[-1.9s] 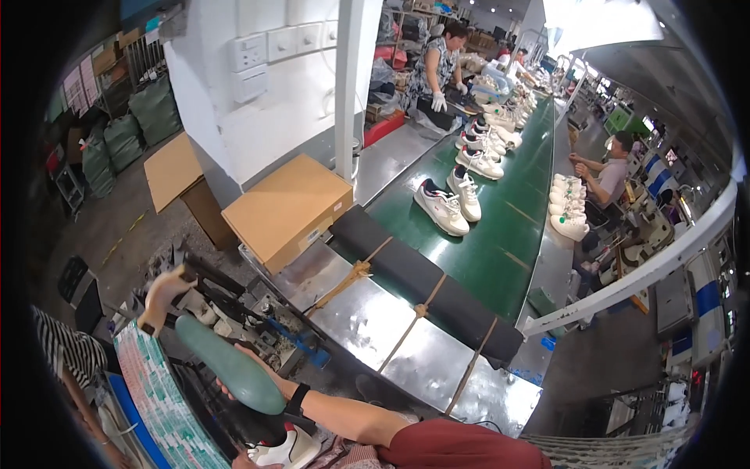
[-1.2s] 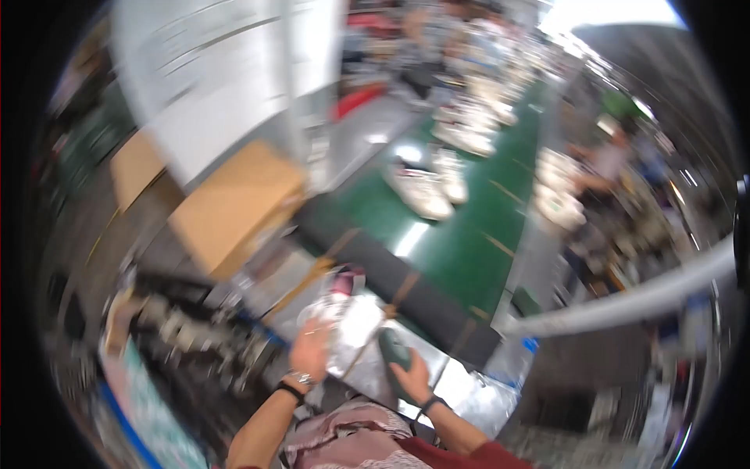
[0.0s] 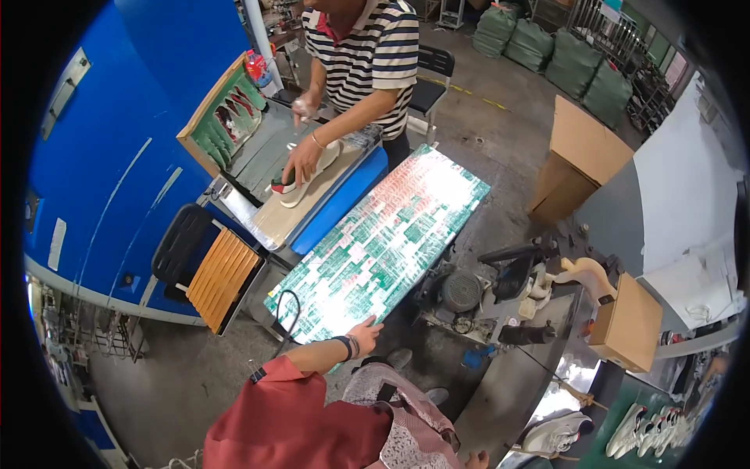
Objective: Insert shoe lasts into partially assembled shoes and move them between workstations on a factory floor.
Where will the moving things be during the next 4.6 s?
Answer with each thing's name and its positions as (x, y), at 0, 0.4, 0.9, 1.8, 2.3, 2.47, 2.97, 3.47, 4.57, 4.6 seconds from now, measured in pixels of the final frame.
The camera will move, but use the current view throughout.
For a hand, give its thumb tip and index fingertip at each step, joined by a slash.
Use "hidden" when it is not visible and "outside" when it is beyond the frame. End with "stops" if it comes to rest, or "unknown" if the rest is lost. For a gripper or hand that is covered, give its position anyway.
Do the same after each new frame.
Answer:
white sneaker: (309, 170) (309, 170) (358, 244) (564, 442) (565, 373) (553, 363) (551, 371) (551, 392) (571, 461) (570, 460)
green shoe last: hidden hidden hidden (545, 377) hidden hidden hidden hidden outside outside
left hand: (365, 348)/(367, 343) (376, 348)/(384, 341) (334, 257)/(332, 232) (516, 417)/(546, 401) (536, 357)/(540, 337) (512, 358)/(518, 329) (509, 342)/(530, 354) (495, 359)/(515, 369) (565, 447)/(580, 422) (564, 446)/(579, 424)
right hand: (480, 454)/(480, 451) (465, 458)/(473, 459) (459, 453)/(470, 454) (553, 427)/(570, 394) (546, 349)/(588, 322) (533, 346)/(582, 316) (527, 361)/(583, 338) (531, 390)/(584, 379) outside outside

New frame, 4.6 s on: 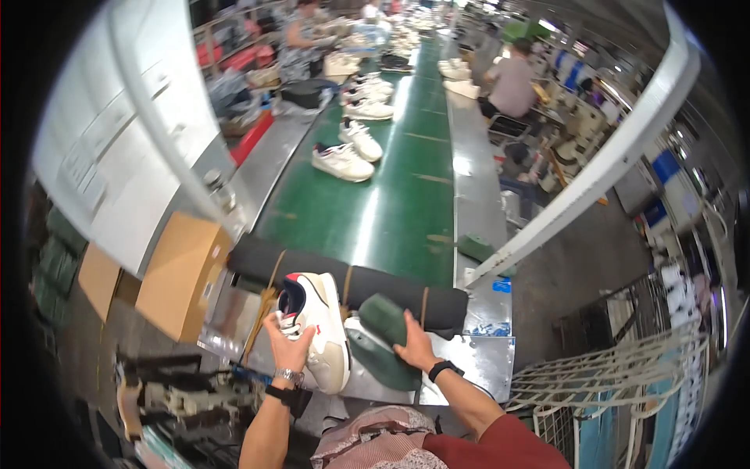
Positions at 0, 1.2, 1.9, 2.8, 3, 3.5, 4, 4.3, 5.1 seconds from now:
white sneaker: hidden (343, 196) (332, 169) stops
green shoe last: (380, 358) (387, 357) (422, 408) hidden hidden hidden hidden hidden hidden
white sneaker: (316, 331) (332, 231) (320, 203) stops
green shoe last: (384, 319) (405, 382) (420, 425) hidden hidden hidden hidden hidden hidden
left hand: (308, 334)/(281, 320) (322, 229)/(316, 211) (394, 424)/(404, 395) outside outside outside outside outside outside
right hand: (391, 347)/(405, 310) (367, 395)/(360, 367) (409, 435)/(406, 428) outside outside outside outside/(422, 457) (404, 468)/(409, 456) (272, 427)/(265, 445)

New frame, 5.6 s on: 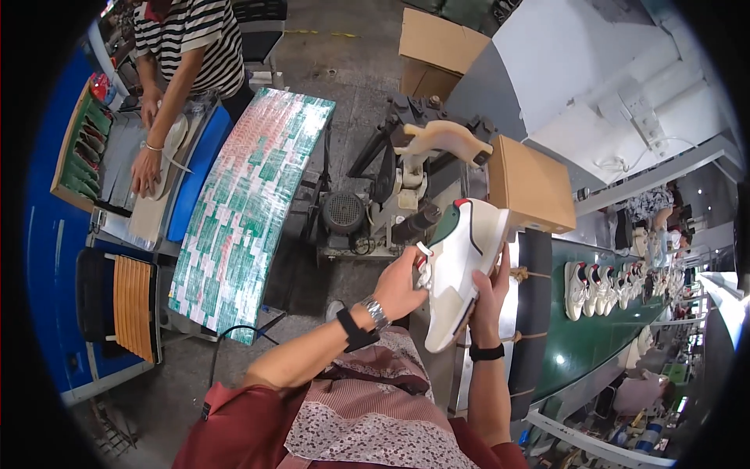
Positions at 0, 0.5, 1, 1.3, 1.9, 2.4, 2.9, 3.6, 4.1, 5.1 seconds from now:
white sneaker: (462, 272) (468, 234) (463, 243) (479, 237) (343, 353) (417, 279) (499, 321) stops
green shoe last: (444, 225) hidden hidden hidden (451, 250) (512, 324) (491, 368) (501, 357) hidden hidden
white sneaker: (169, 152) (169, 152) (169, 152) (169, 152) (169, 152) (169, 152) (169, 152) (237, 219) (438, 316) (449, 239)
green shoe last: hidden hidden hidden hidden hidden (215, 242) (215, 242) (183, 237) (366, 280) hidden
left hand: (425, 286)/(422, 261) (446, 262)/(446, 235) (447, 250)/(471, 258) (460, 256)/(473, 268) (318, 364)/(313, 337) (407, 298)/(381, 270) (469, 331)/(488, 318) (232, 231)/(222, 211) (405, 311)/(422, 288) (438, 265)/(421, 223)
right hand: (478, 273)/(500, 244) (466, 227)/(489, 180) (460, 253)/(493, 207) (463, 261)/(509, 222) (462, 248)/(425, 232) (487, 329)/(502, 314) (481, 373)/(495, 369) (479, 366)/(482, 368) (446, 318)/(418, 309) (439, 229)/(468, 178)

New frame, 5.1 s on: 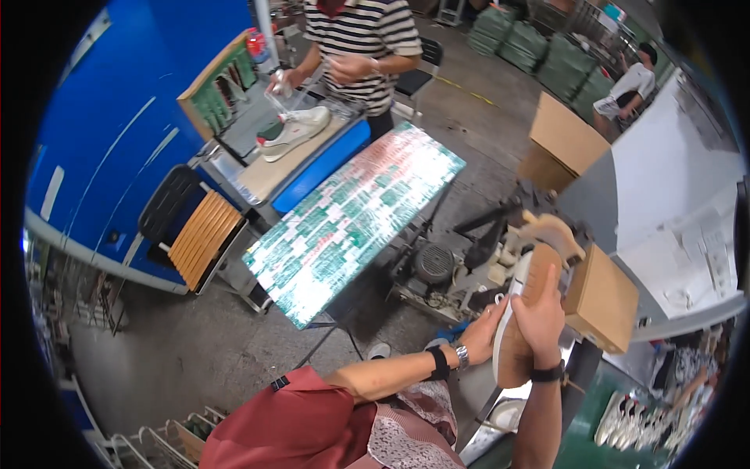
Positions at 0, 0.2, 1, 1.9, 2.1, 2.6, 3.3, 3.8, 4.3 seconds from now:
white sneaker: (506, 415) (506, 415) (506, 415) (506, 415) (500, 410) (480, 393) (606, 422) stops
green shoe last: hidden hidden (496, 462) (496, 462) (496, 462) (496, 462) outside outside (259, 465)
white sneaker: (525, 317) (525, 328) (500, 329) (510, 417) (528, 437) (504, 401) (596, 419) stops
green shoe last: hidden hidden hidden (566, 461) outside outside outside outside outside
left hand: (503, 338)/(506, 295) (477, 338)/(481, 323) (478, 311)/(502, 318) (513, 419)/(528, 400) (534, 438)/(545, 423) (506, 401)/(506, 387) (570, 435)/(580, 428) (466, 452)/(467, 447) (281, 465)/outside
right hand: (521, 306)/(560, 271) (517, 319)/(564, 287) (499, 344)/(554, 328) (517, 457)/(538, 462) outside (490, 447)/(507, 456) (465, 452)/(491, 453) (456, 456)/(437, 452) (266, 453)/(261, 451)

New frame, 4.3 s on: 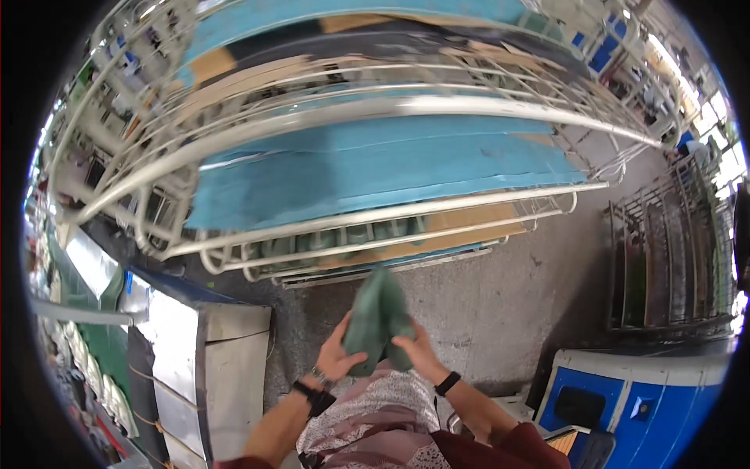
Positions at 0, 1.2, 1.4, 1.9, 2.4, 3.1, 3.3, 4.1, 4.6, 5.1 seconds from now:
green shoe last: hidden outside outside outside hidden hidden hidden hidden outside (173, 436)
left hand: (363, 359)/(346, 314) outside outside outside outside outside outside outside outside outside
right hand: (394, 340)/(403, 317) (356, 339)/(350, 330) (296, 382)/(290, 374) outside/(272, 463) outside unknown

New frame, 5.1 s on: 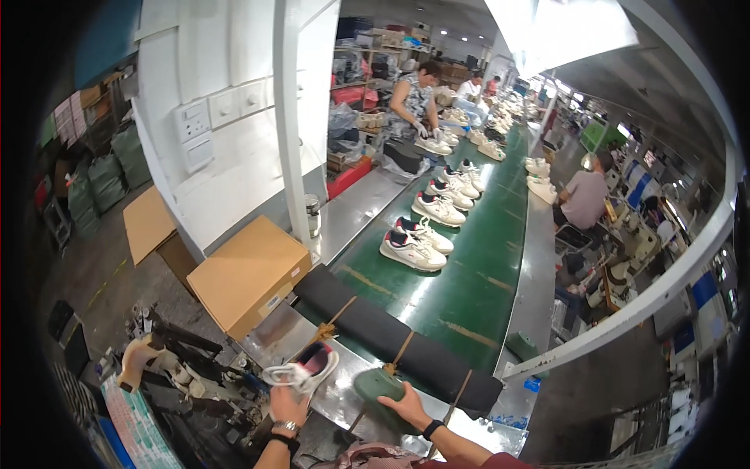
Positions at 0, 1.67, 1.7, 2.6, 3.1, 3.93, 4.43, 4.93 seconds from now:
white sneaker: (304, 369) (323, 369) stops
green shoe last: (384, 396) hidden hidden (406, 409) stops
white sneaker with green last: hidden hidden hidden hidden hidden outside (178, 464) (173, 422)
left hand: (306, 400)/(287, 380) outside outside outside outside outside (256, 453)/(219, 423) (195, 421)/(203, 407)

